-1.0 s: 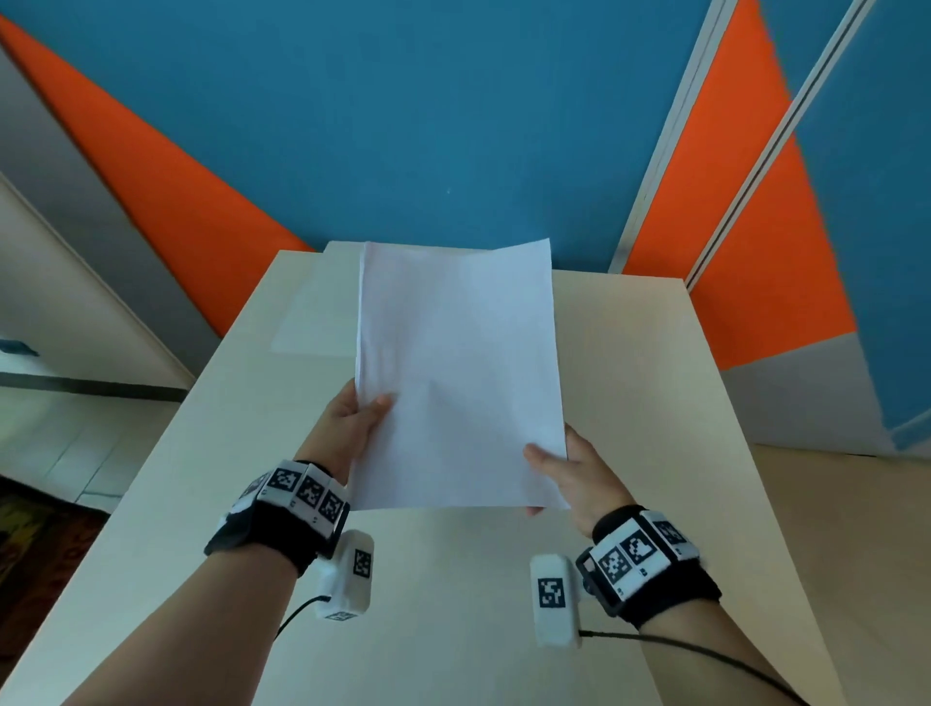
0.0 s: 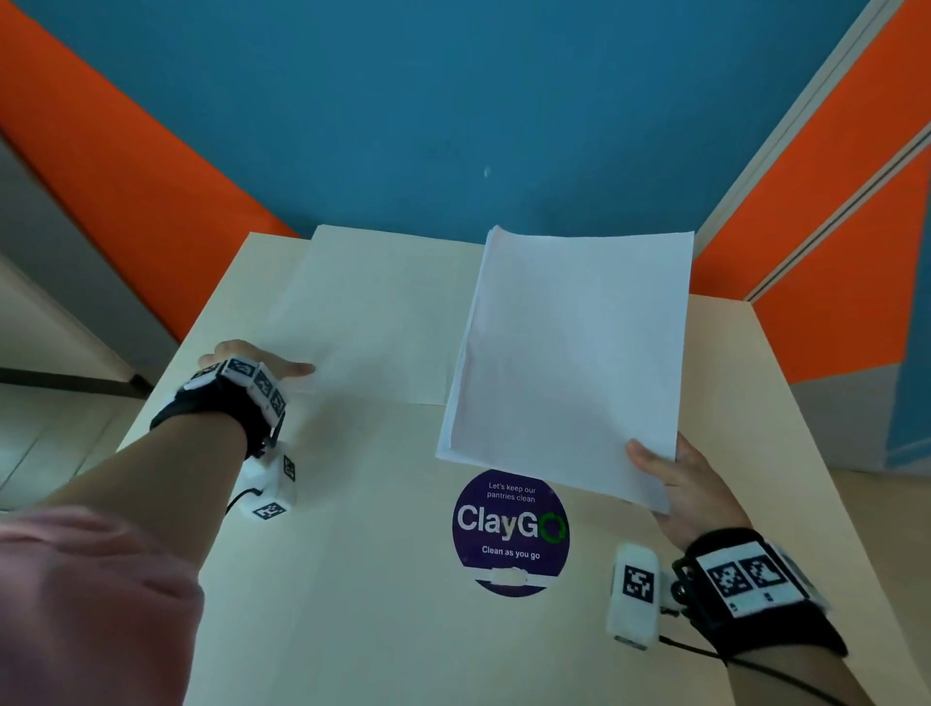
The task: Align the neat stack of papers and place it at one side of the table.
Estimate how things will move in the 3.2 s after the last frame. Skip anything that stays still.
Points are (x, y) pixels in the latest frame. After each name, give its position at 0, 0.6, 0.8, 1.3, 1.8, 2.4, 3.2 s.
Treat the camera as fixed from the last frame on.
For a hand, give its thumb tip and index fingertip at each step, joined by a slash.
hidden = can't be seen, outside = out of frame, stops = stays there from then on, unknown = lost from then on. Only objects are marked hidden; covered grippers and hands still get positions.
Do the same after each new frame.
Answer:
stack of white papers: (570, 364) (608, 431) (628, 493) (647, 661) (593, 631) (580, 627) outside
cream file folder: (454, 323) (461, 392) (464, 478) (464, 623) (456, 635) (454, 637) (640, 694)
left hand: (318, 369)/(245, 376) (251, 456)/(240, 438) (215, 557)/(211, 548) outside outside outside outside/(500, 659)
right hand: (643, 457)/(617, 415) (680, 529)/(672, 491) (714, 596)/(705, 560) outside outside/(673, 685) outside/(680, 651) outside

